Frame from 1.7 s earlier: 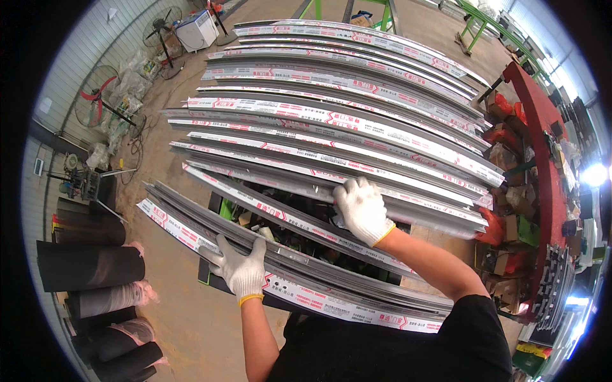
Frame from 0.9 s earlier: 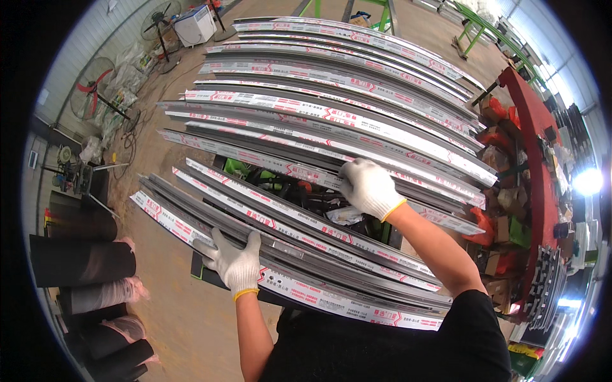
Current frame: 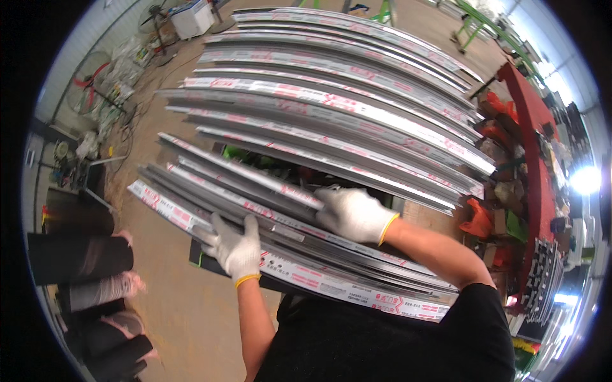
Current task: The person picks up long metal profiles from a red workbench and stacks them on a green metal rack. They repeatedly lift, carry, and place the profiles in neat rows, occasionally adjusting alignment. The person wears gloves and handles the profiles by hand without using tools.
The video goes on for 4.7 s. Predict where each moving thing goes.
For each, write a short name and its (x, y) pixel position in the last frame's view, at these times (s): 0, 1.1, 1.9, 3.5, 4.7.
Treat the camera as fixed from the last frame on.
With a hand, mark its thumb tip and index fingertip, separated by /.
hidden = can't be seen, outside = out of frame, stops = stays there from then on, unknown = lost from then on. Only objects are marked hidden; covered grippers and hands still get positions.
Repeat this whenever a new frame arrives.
narrow metal profile with printed film: (289, 193) (309, 205) (309, 205) hidden hidden
long grey metal profile: hidden (330, 119) (330, 119) (315, 135) (331, 125)
left hand: (249, 219)/(210, 215) (240, 221)/(197, 222) stops
right hand: (321, 216)/(321, 195) (339, 195)/(336, 179) (342, 178)/(344, 150) (353, 155)/(351, 147) (355, 141)/(363, 125)

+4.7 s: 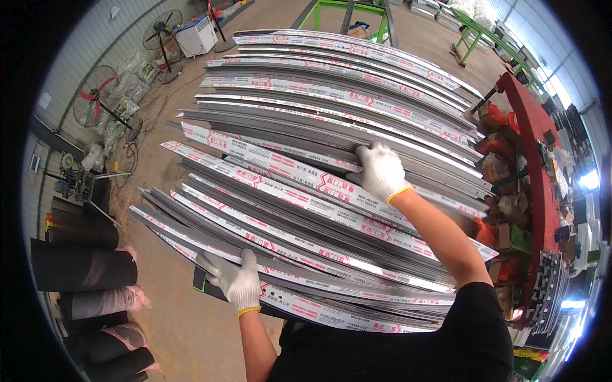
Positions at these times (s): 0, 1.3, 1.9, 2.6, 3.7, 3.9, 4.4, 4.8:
bundle of grey metal profiles: (282, 288) (278, 287) (275, 288) (277, 287) (279, 293) (289, 310) (354, 358) outside
long grey metal profile: (330, 155) (311, 174) (272, 224) hidden hidden hidden hidden hidden
left hand: (245, 254)/(202, 252) (247, 253)/(204, 251) (249, 256)/(205, 250) (222, 274)/(235, 258) unknown
right hand: (355, 170)/(363, 154) (358, 193)/(369, 178) (347, 259)/(360, 238) (300, 303)/(315, 269) (292, 320)/(298, 281) (300, 335)/(305, 292) outside/(361, 360) outside

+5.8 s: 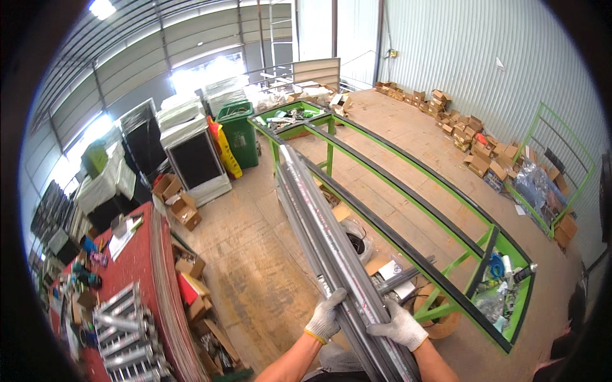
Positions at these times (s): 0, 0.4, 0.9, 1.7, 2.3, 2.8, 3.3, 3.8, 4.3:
bundle of grey metal profiles: (346, 285) (336, 212) (337, 172) (311, 167) (310, 161) (308, 161) hidden hidden hidden
left hand: (340, 290)/(349, 287) (332, 204)/(339, 209) (343, 155)/(348, 165) (306, 163)/(311, 152) (300, 161)/(304, 153) (305, 156)/(310, 149) (307, 154)/(319, 137) (384, 343)/(400, 344) outside
right hand: (368, 329)/(380, 304) (340, 237)/(354, 233) (331, 175)/(345, 186) (287, 191)/(306, 208) (283, 179)/(304, 193) (279, 175)/(294, 191) (294, 240)/(298, 250) (303, 380)/outside outside

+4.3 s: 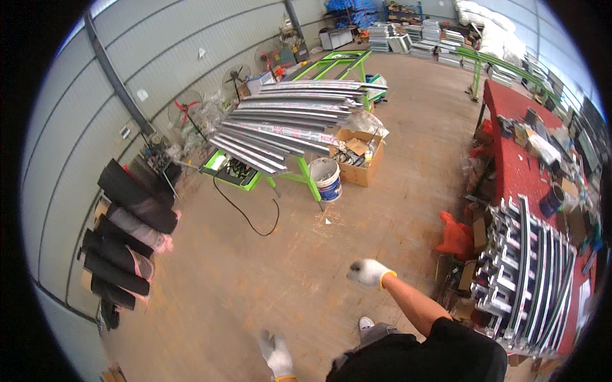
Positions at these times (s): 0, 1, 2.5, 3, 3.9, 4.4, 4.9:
bundle of narrow grey metal profiles: hidden hidden hidden (292, 134) (286, 133) (270, 141) (264, 146)
metal profile with printed white film: hidden hidden hidden hidden (291, 125) (286, 124) (285, 139)
left hand: (278, 336)/(261, 331) (264, 202)/(265, 207) (262, 177)/(246, 182) (278, 144)/(266, 145) (262, 126)/(270, 128) (254, 129)/(259, 126) (248, 135)/(253, 132)
right hand: (347, 277)/(353, 269) (338, 148)/(348, 155) (326, 163)/(337, 182) (320, 148)/(320, 137) (329, 146)/(330, 139) (326, 132)/(324, 128) (321, 145)/(323, 141)

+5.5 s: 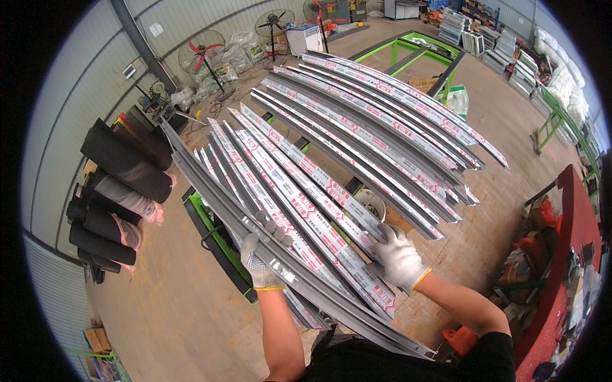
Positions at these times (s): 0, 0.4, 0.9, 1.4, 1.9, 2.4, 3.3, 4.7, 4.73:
bundle of narrow grey metal profiles: (279, 263) (281, 260) (281, 264) (282, 260) (285, 264) (294, 261) (351, 260) (493, 107) (491, 106)
metal profile with printed white film: (322, 181) (326, 197) (326, 197) (326, 197) (326, 197) (326, 197) (326, 197) hidden hidden
dark grey metal profile: (335, 158) (335, 158) (334, 166) (334, 162) (336, 163) (347, 180) hidden hidden hidden
left hand: (248, 236)/(261, 213) (251, 233)/(265, 212) (256, 233)/(268, 214) (257, 230)/(272, 214) (254, 232)/(269, 215) (259, 229)/(278, 214) (304, 223)/(325, 203) (474, 90)/(475, 88) (473, 89)/(474, 86)
right hand: (375, 263)/(378, 244) (390, 222)/(396, 213) (389, 216)/(390, 205) (393, 207)/(396, 184) (374, 225)/(388, 199) (401, 253)/(407, 235) (421, 338)/(415, 292) (532, 144)/(518, 136) (530, 141)/(516, 134)

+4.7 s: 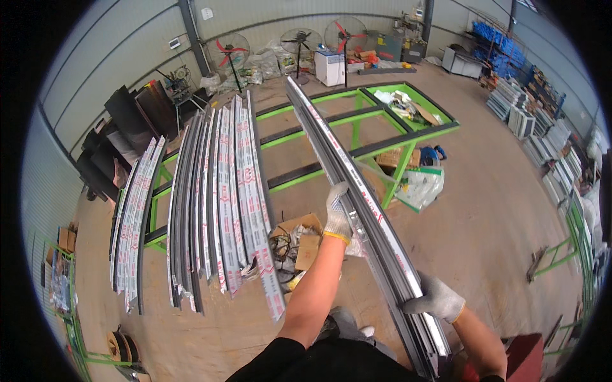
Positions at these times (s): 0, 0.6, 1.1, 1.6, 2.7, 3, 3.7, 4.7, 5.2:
bundle of narrow grey metal profiles: (363, 220) (344, 146) (357, 140) (360, 136) (360, 130) stops
metal profile with printed white film: hidden (254, 162) (254, 162) (254, 162) (284, 160) (287, 158) (317, 156) (326, 144) (322, 130)
wide metal profile with printed white film: (252, 199) (252, 199) (252, 199) (246, 181) (248, 187) (247, 187) (247, 189) (306, 151) (314, 142)
left hand: (344, 183)/(359, 179) (328, 131)/(339, 133) (342, 127)/(336, 147) (274, 202)/(257, 201) (287, 246)/(263, 237) (281, 253)/(260, 240) (270, 256)/(258, 239) (338, 199)/(310, 194) (251, 244)/(239, 223)
right hand: (403, 310)/(403, 281) (380, 203)/(380, 186) (384, 180)/(390, 164) (391, 170)/(396, 158) (301, 201)/(302, 204) (301, 208)/(308, 199) (350, 194)/(339, 202) (353, 191)/(355, 180) (313, 200)/(309, 184)

